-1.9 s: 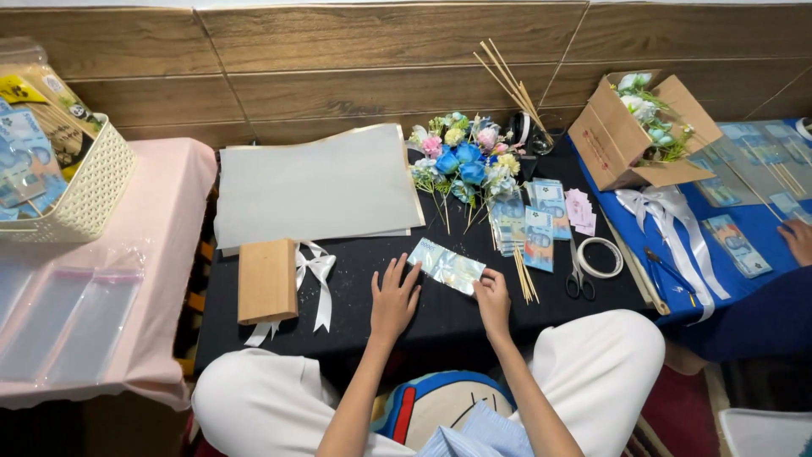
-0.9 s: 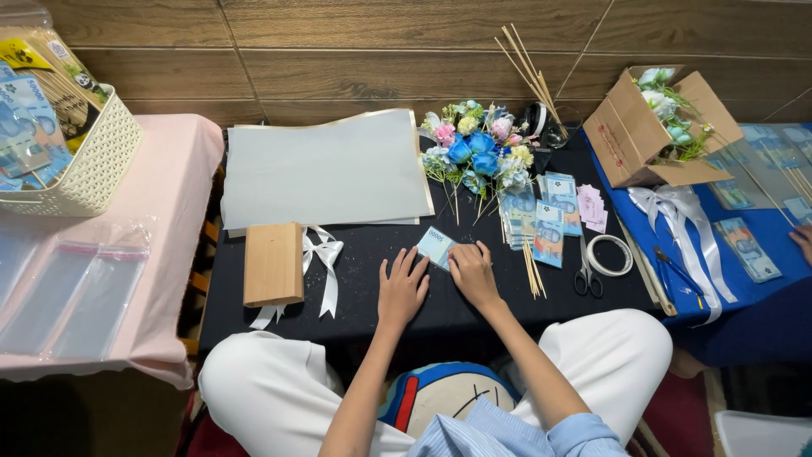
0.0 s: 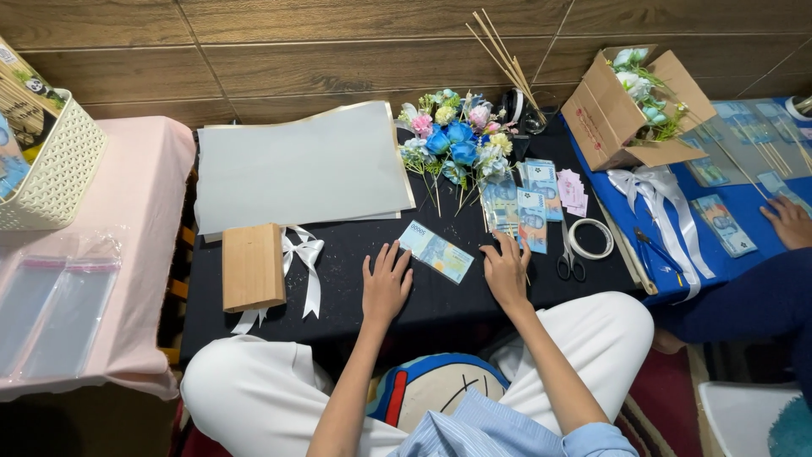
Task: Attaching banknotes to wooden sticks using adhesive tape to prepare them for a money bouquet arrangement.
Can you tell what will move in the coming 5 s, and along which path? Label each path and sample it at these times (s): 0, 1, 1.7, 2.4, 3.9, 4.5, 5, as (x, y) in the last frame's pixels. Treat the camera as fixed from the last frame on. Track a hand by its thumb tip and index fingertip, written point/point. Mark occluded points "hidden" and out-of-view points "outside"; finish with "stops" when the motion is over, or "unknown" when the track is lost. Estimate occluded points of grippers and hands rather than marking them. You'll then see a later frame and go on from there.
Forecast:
blue banknote in clear sleeve: (435, 251) (431, 244) (431, 245) (431, 245) (417, 244) stops
wooden stick: hidden hidden hidden (499, 66) (440, 251) stops
right hand: (490, 253)/(483, 250) (460, 271)/(449, 264) (542, 160)/(532, 148) (527, 82)/(523, 83) (455, 257)/(451, 254) stops

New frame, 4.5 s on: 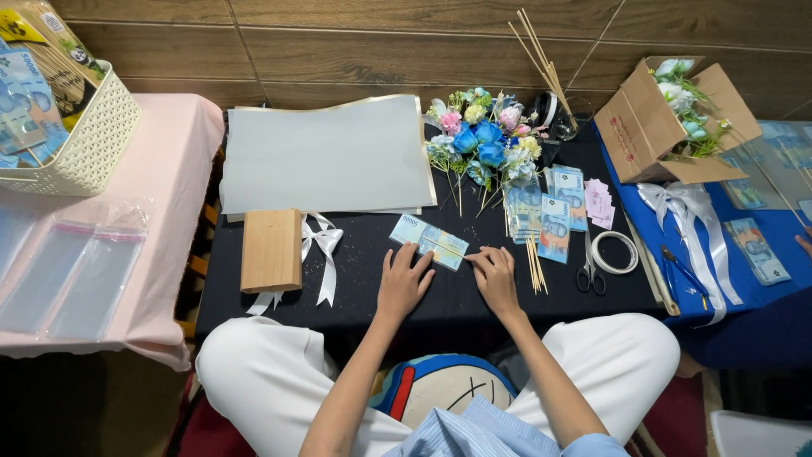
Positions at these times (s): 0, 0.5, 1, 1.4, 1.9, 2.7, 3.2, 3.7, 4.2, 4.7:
left hand: (434, 270)/(431, 254) (436, 272)/(432, 253) (436, 272)/(432, 253) (435, 272)/(432, 253) (435, 270)/(433, 251) (437, 268)/(434, 246) (455, 275)/(442, 246) (455, 273)/(442, 245) stops
right hand: (474, 262)/(466, 260) (474, 260)/(467, 261) (473, 262)/(467, 261) (473, 263)/(465, 261) (473, 264)/(465, 263) (473, 264)/(466, 263) (472, 262)/(466, 262) (471, 261)/(467, 261) (470, 261)/(467, 262) (509, 233)/(506, 231)

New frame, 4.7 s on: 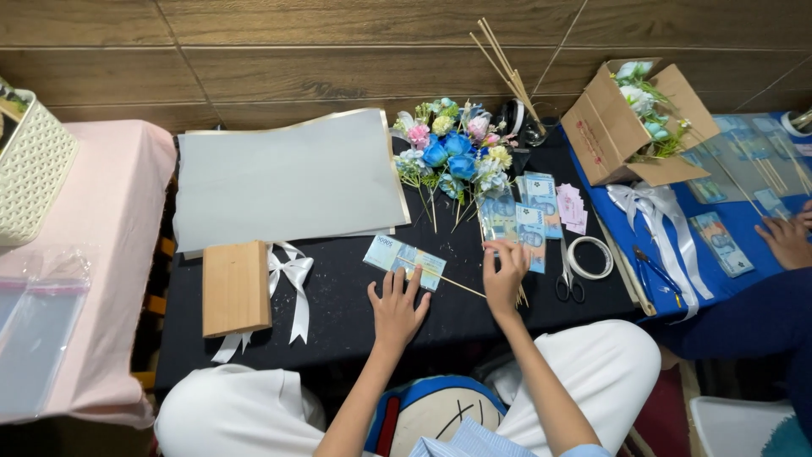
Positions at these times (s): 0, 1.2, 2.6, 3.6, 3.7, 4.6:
right hand: (487, 249)/(484, 246) (521, 141)/(526, 149) (523, 155)/(525, 157) (466, 218)/(460, 218) (446, 232)/(428, 224) (410, 249)/(369, 223)

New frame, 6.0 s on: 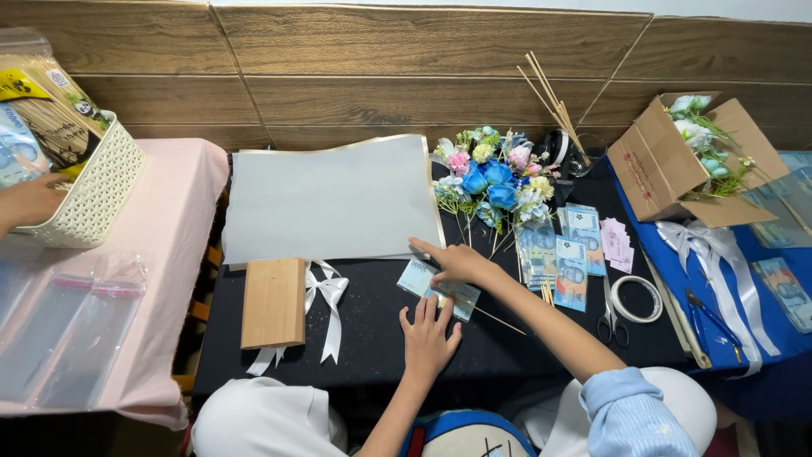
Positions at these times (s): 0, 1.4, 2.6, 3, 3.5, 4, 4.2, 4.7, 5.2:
right hand: (434, 284)/(411, 239) (439, 282)/(420, 250) (591, 198)/(582, 188) (567, 178)/(562, 180) (567, 180)/(562, 185) (562, 192)/(560, 192) (560, 189)/(560, 192) (568, 192)/(563, 195) (571, 207)/(569, 210)

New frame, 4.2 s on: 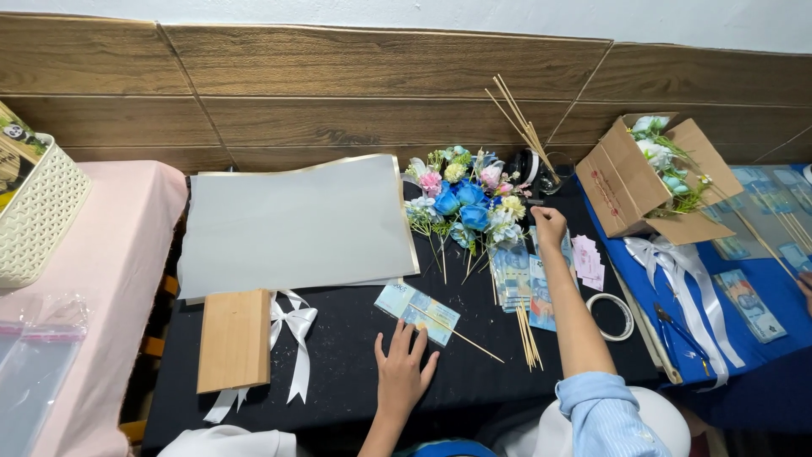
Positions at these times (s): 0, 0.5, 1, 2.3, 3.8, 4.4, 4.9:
blue banknote in clear sleeve: (416, 312) (416, 312) (416, 312) (434, 315) stops
wooden stick: (457, 334) (457, 334) (457, 334) (447, 368) stops
right hand: (534, 207)/(533, 209) (541, 210)/(537, 213) (545, 225)/(543, 228) (451, 344)/(424, 304) (448, 346)/(422, 306) (443, 337)/(426, 298) (446, 338)/(427, 299)

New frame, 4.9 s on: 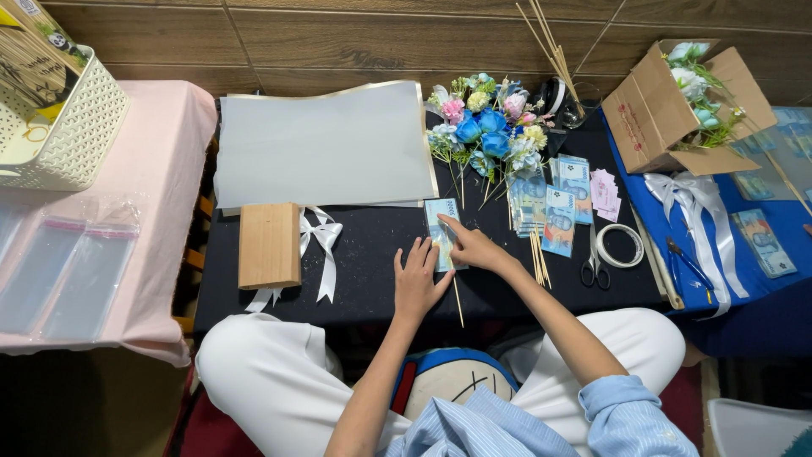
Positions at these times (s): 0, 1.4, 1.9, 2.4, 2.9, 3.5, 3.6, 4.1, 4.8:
blue banknote in clear sleeve: (445, 234) (447, 234) (447, 234) (447, 235) (449, 235) (453, 236) (454, 237) (477, 234) (533, 202)
wooden stick: (455, 281) (457, 281) (457, 280) (456, 281) (455, 276) (461, 276) (462, 277) (489, 277) (540, 244)
left hand: (453, 270)/(438, 250) (455, 272)/(444, 260) (455, 273)/(444, 259) (457, 275)/(450, 262) (450, 270)/(450, 261) (458, 276)/(453, 266) (457, 276)/(453, 266) (434, 259)/(427, 233) (443, 262)/(432, 235)
right hand: (455, 254)/(439, 219) (449, 261)/(448, 214) (454, 261)/(460, 214) (453, 258)/(462, 212) (456, 307)/(470, 308) (465, 299)/(472, 306) (462, 297)/(470, 304) (495, 295)/(498, 300) (547, 248)/(547, 253)

